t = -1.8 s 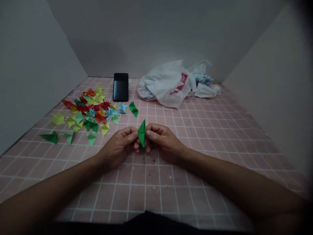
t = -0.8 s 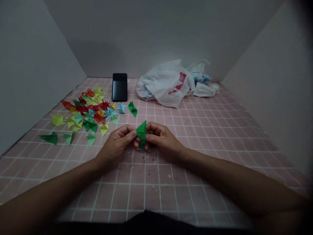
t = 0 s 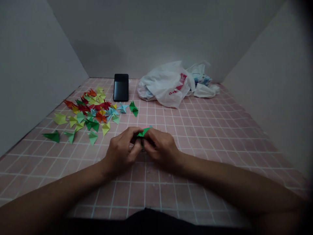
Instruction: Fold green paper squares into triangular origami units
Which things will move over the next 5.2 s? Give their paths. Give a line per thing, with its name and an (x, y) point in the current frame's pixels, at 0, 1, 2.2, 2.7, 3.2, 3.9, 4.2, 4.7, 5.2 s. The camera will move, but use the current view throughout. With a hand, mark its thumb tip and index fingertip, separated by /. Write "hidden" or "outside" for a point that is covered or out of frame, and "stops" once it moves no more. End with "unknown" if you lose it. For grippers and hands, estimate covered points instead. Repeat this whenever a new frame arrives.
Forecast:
green folded origami paper: (143, 133) (144, 136) (143, 133) (143, 140) (144, 138) (137, 129) (142, 128) (141, 132) (139, 137)
left hand: (139, 140)/(144, 134) (141, 145)/(141, 147) (143, 137)/(141, 144) (144, 136)/(137, 143) (143, 132)/(136, 138) (134, 125)/(129, 129) (138, 131)/(132, 131) (140, 135)/(139, 131) (140, 135)/(137, 132)
right hand: (146, 138)/(145, 144) (148, 140)/(146, 144) (143, 145)/(136, 142) (143, 139)/(139, 137) (145, 135)/(142, 133) (136, 142)/(145, 129) (143, 134)/(146, 133) (145, 134)/(145, 137) (144, 136)/(142, 139)

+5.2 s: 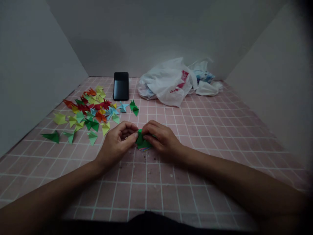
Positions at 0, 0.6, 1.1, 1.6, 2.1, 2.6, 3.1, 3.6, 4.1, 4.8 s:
left hand: (140, 134)/(138, 132) (139, 134)/(139, 135) (139, 132)/(139, 134) (139, 134)/(139, 132) (139, 134)/(137, 131) (141, 136)/(137, 131) (136, 132)/(130, 128) (139, 135)/(134, 131) (141, 138)/(136, 133) (140, 137)/(136, 133)
right hand: (144, 135)/(143, 139) (144, 134)/(143, 138) (140, 142)/(141, 140) (142, 138)/(144, 141) (145, 138)/(146, 142) (145, 139)/(147, 142) (137, 147)/(140, 141) (142, 139)/(145, 142) stops

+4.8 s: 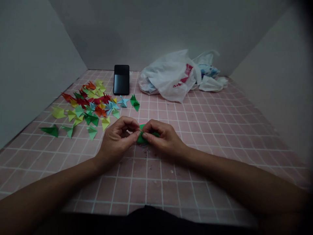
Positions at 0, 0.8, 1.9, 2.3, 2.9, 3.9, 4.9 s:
left hand: (140, 132)/(137, 129) (140, 131)/(138, 126) (141, 130)/(133, 127) (143, 129)/(138, 122) (143, 132)/(142, 132) (150, 136)/(145, 141) (143, 128)/(141, 136)
right hand: (143, 135)/(146, 138) (143, 135)/(147, 139) (139, 136)/(148, 143) (144, 129)/(148, 134) (144, 130)/(145, 133) (145, 128)/(153, 133) (143, 126)/(148, 136)

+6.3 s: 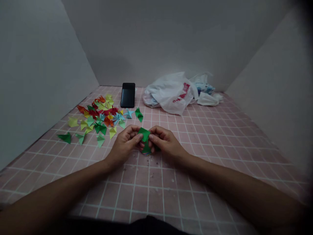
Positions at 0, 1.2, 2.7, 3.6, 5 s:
green folded origami paper: (144, 134) (147, 135) (147, 137) (146, 136) (148, 143)
left hand: (146, 136)/(142, 133) (145, 137)/(138, 134) (144, 140)/(145, 141) stops
right hand: (146, 135)/(148, 138) (145, 139)/(149, 139) (148, 141)/(151, 145) (148, 141)/(149, 147) (150, 135)/(150, 140)

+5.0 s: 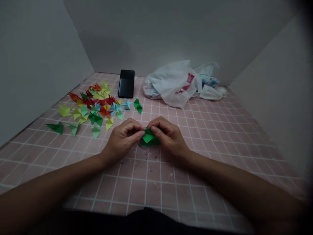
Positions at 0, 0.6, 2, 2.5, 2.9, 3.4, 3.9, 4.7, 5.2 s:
green folded origami paper: (148, 136) (147, 135) (149, 137) (145, 128) (145, 133) (144, 133) (146, 127) (145, 128) (146, 130)
left hand: (144, 132)/(145, 133) (144, 132)/(145, 132) (148, 138)/(145, 140) (144, 127)/(140, 131) (145, 130)/(142, 125) (145, 130)/(144, 130) (148, 132)/(145, 129) (147, 131)/(142, 128) (147, 133)/(144, 133)
right hand: (150, 127)/(149, 133) (149, 129)/(150, 134) (150, 128)/(156, 137) (151, 128)/(147, 125) (147, 134)/(145, 127) (144, 137)/(143, 131) (145, 131)/(148, 131) stops

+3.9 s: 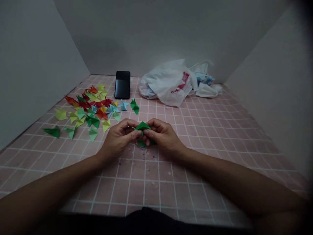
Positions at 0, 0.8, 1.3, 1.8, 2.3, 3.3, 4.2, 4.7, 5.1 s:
left hand: (144, 132)/(141, 129) (143, 131)/(138, 128) (143, 133)/(140, 133) (142, 131)/(141, 134) (141, 130)/(140, 132) (141, 133)/(138, 138) (143, 131)/(138, 137) (140, 127)/(133, 132) (143, 134)/(136, 136)
right hand: (141, 131)/(144, 131) (142, 134)/(145, 133) (142, 133)/(145, 133) (143, 132)/(145, 133) (145, 129)/(145, 132) (144, 131)/(143, 137) (139, 133)/(143, 139) (141, 116)/(149, 125) (137, 125)/(143, 133)

